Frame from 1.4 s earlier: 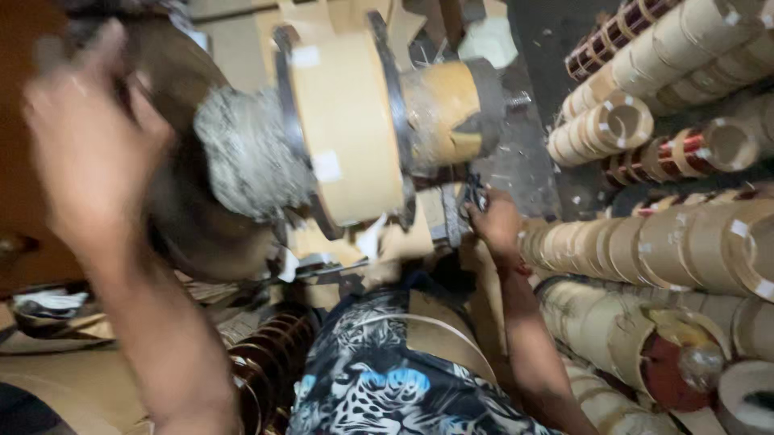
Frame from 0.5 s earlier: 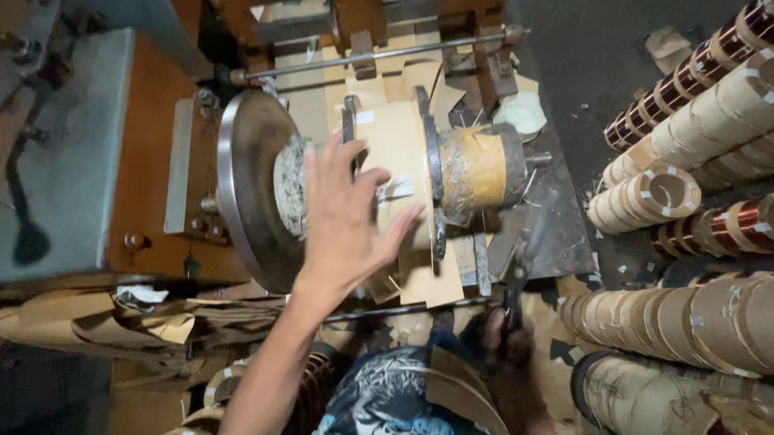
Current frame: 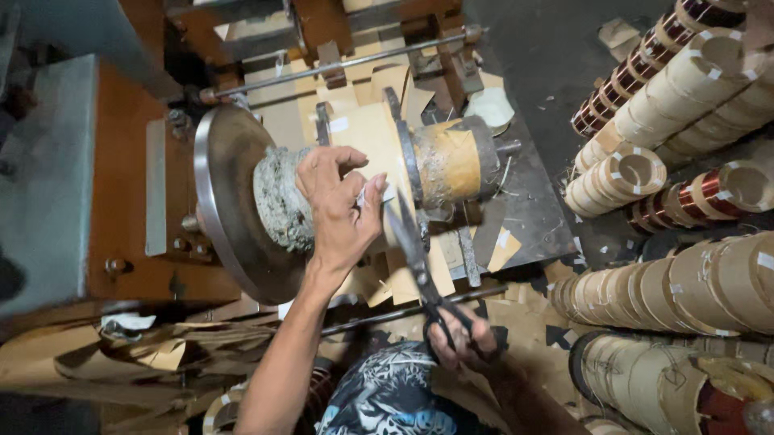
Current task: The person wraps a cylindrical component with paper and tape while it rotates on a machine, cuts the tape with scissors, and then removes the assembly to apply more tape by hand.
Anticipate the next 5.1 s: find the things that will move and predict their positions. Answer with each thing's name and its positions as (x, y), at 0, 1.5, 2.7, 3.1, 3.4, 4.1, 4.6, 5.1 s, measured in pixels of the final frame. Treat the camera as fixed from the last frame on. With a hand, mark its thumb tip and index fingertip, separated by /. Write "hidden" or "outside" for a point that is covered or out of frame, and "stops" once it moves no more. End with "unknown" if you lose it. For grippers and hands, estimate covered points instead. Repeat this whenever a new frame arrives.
black-handled scissors: (426, 284) (492, 266) stops
paper-wrapped coil: (369, 151) (373, 179) (374, 161) (368, 159) (363, 160) (369, 166) (361, 165) (355, 165)
large metal handwheel disc: (244, 203) (251, 183) (242, 178) (222, 173) (222, 174) (233, 175) (222, 176) (217, 180)
yellow and grey cylindrical spacer: (455, 161) (462, 151) (443, 134) (418, 132) (412, 132) (414, 146) (402, 140) (399, 139)
red slotted flange plate: (405, 157) (419, 158) (389, 118) (369, 124) (364, 136) (368, 141) (358, 144) (352, 144)
left hand: (383, 185)/(365, 197) (232, 186)/(194, 152) (235, 150)/(201, 114) (236, 152)/(186, 113) (242, 156)/(192, 119) (251, 213)/(209, 182) (237, 212)/(194, 188) (231, 227)/(192, 210)
right hand: (480, 325)/(445, 333) (512, 196)/(512, 173) (377, 228)/(388, 176) (372, 229)/(400, 154) (383, 218)/(398, 165) (391, 250)/(403, 202) (378, 245)/(401, 195) (361, 245)/(389, 192)

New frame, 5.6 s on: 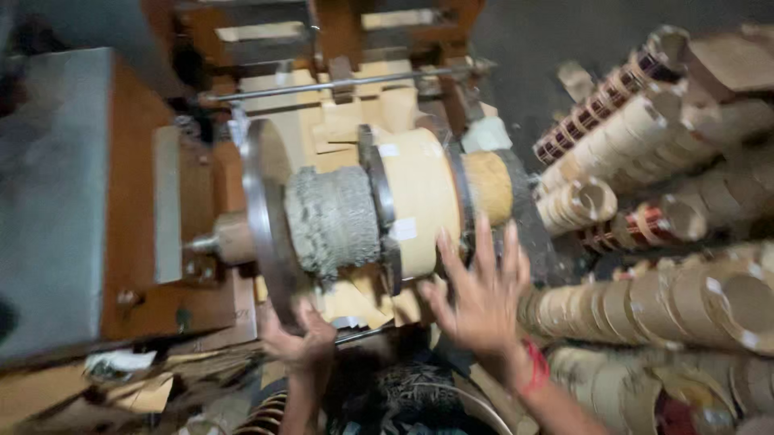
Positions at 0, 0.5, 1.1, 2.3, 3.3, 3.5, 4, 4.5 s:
paper-wrapped coil: (420, 202) (428, 214) (416, 210) (420, 229) (413, 208) (406, 204) (421, 215) (424, 216)
large metal handwheel disc: (273, 224) (284, 221) (272, 221) (284, 237) (274, 220) (269, 220) (301, 234) (289, 237)
yellow and grey cylindrical spacer: (496, 185) (511, 192) (499, 190) (516, 201) (486, 194) (480, 187) (496, 205) (522, 194)
red slotted flange plate: (461, 193) hidden hidden hidden (451, 201) (447, 186) (456, 187) (432, 202)
left hand: (303, 310)/(281, 293) (295, 280)/(263, 262) (293, 280)/(254, 266) (302, 294)/(265, 279) (292, 259)/(255, 235) (274, 248)/(241, 225) (296, 206)/(269, 186) (295, 176)/(272, 170)
right hand: (420, 287)/(437, 237) (412, 270)/(445, 178) (412, 274)/(443, 187) (404, 210)/(436, 169) (413, 295)/(452, 239) (416, 268)/(447, 210) (421, 271)/(441, 211) (406, 216)/(443, 150)

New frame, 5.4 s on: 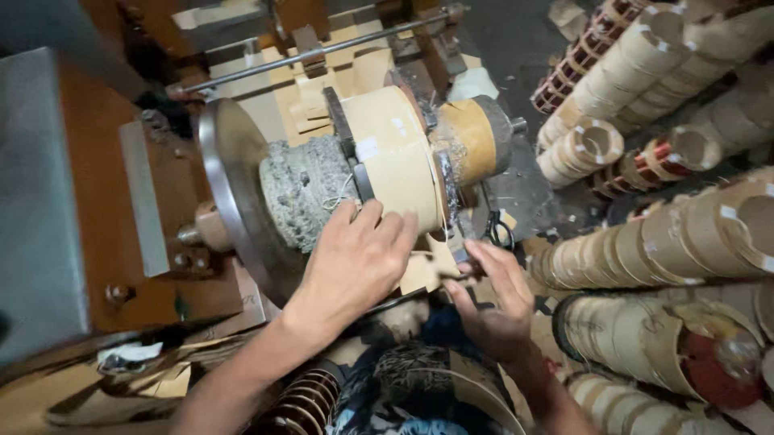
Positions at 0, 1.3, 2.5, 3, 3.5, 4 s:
paper-wrapped coil: (394, 160) (341, 201) stops
large metal handwheel disc: (246, 203) (246, 203) hidden hidden (226, 233) (222, 225)
long metal wrench: hidden hidden hidden (505, 187) (534, 95) (533, 89)
left hand: (397, 237)/(411, 205) (302, 285)/(288, 267) (316, 299)/(304, 287) (311, 355)/(298, 362) (193, 236)/(166, 249) (176, 238)/(165, 257)
right hand: (451, 281)/(471, 245) (434, 308)/(428, 278) (473, 272)/(478, 266) (489, 190)/(497, 173) (553, 58)/(539, 76) (618, 59)/(575, 80)

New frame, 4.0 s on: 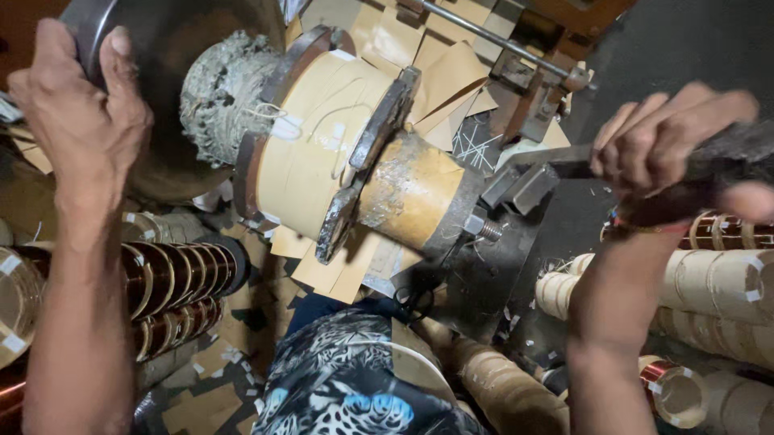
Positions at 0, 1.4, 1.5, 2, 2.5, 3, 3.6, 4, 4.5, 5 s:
paper-wrapped coil: (321, 143) (441, 157) (444, 164) (302, 141) (375, 161) stops
large metal handwheel disc: (169, 85) (313, 101) (314, 99) (163, 53) (240, 114) stops
long metal wrench: (611, 163) hidden hidden (536, 265) (556, 143) (517, 170) stops
steel hex nut: (475, 224) (475, 224) (475, 224) (475, 224) (475, 224) (475, 224) (499, 228) (527, 234) (562, 233) (576, 256)
yellow and grey cylindrical spacer: (420, 196) (497, 202) (502, 213) (388, 177) (463, 211) stops
red slotted flange plate: (369, 167) (465, 178) (469, 190) (340, 159) (417, 185) stops
left hand: (108, 66)/(95, 80) (313, 31)/(310, 45) (315, 41)/(301, 62) (144, 100)/(120, 93) (323, 295)/(322, 295) (375, 315)/(370, 306) (439, 306)/(439, 294) (468, 274)/(468, 276) (472, 248)/(499, 240) (452, 237)/(475, 229)
right hand: (745, 201)/(670, 186) (413, 115)/(416, 133) (437, 129)/(438, 143) (543, 214)/(560, 216) (552, 120)/(553, 124) (458, 229)/(455, 209) (478, 251)/(486, 255) (513, 269)/(517, 259) (531, 258)/(525, 241) (534, 266)/(533, 243)

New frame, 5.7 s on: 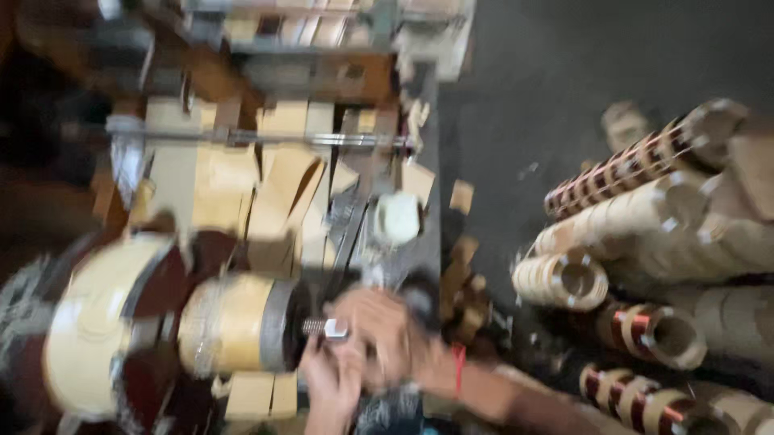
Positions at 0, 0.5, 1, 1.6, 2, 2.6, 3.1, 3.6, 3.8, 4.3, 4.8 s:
steel hex nut: (336, 327) (358, 334) (362, 328) (364, 313) (348, 320) (324, 330) (304, 338) hidden hidden hidden (349, 330)
yellow and grey cylindrical spacer: (244, 324) (244, 324) (244, 324) (244, 324) (244, 324) (285, 322) (453, 336) (301, 263) (282, 217) (234, 232) (234, 232)
red slotted flange plate: (175, 326) (175, 326) (175, 326) (175, 326) (175, 326) (218, 317) (360, 333) (300, 282) (280, 244) (237, 254) (237, 254)
left hand: (320, 330)/(334, 319) (342, 321)/(352, 316) (351, 315)/(365, 308) (375, 325)/(371, 311) (296, 344)/(277, 338) (267, 371)/(242, 357) (378, 405)/(368, 337) (371, 315)/(374, 304) (332, 266)/(339, 260) (268, 351)/(282, 337) (233, 380)/(235, 369)
right hand: (329, 363)/(338, 332) (352, 350)/(348, 328) (351, 343)/(353, 315) (356, 333)/(359, 301) (328, 339)/(346, 262) (324, 352)/(343, 282) (468, 364)/(497, 306) (363, 284)/(350, 212) (318, 243)/(307, 177) (318, 269)/(308, 242) (358, 340)/(358, 325)

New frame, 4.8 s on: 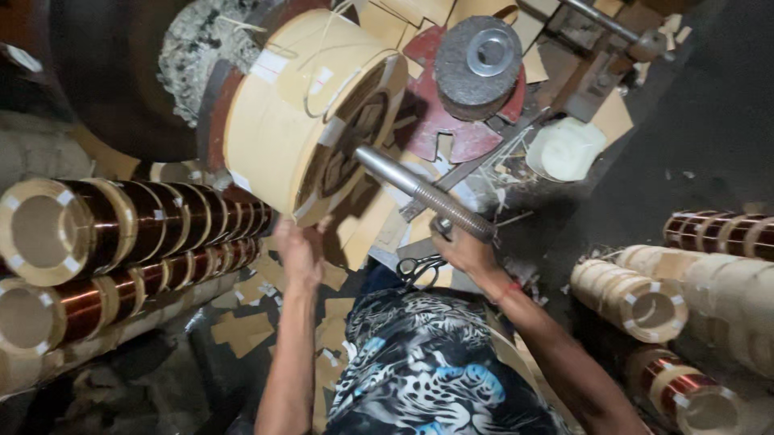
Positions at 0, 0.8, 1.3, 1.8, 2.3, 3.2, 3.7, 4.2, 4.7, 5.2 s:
paper-wrapped coil: (314, 118) (314, 118) (314, 118) (314, 118) (347, 138) (486, 208) (636, 312) (532, 319) (362, 270) (309, 257)
steel hex nut: (443, 226) (497, 261) (503, 272) (501, 279) (501, 279) (501, 279) (501, 279) (501, 279) hidden hidden
paper-covered winding core: (354, 145) (354, 145) (354, 145) (354, 145) (391, 167) (432, 209) (463, 241) stops
left hand: (306, 212)/(309, 201) (204, 208)/(151, 175) (185, 169)/(149, 155) (175, 174)/(122, 157) (194, 142)/(153, 116) (489, 288)/(407, 220) (645, 432)/(607, 352) (499, 336)/(465, 285) (313, 269)/(324, 254) (276, 258)/(285, 228)
right hand: (436, 235)/(444, 221) (502, 270)/(511, 232) (533, 250)/(504, 241) (514, 235)/(482, 245) (451, 91)/(415, 82) (505, 157)/(475, 151) (598, 275)/(555, 261) (608, 272)/(570, 266) (433, 272)/(433, 249) (363, 306)/(366, 289)

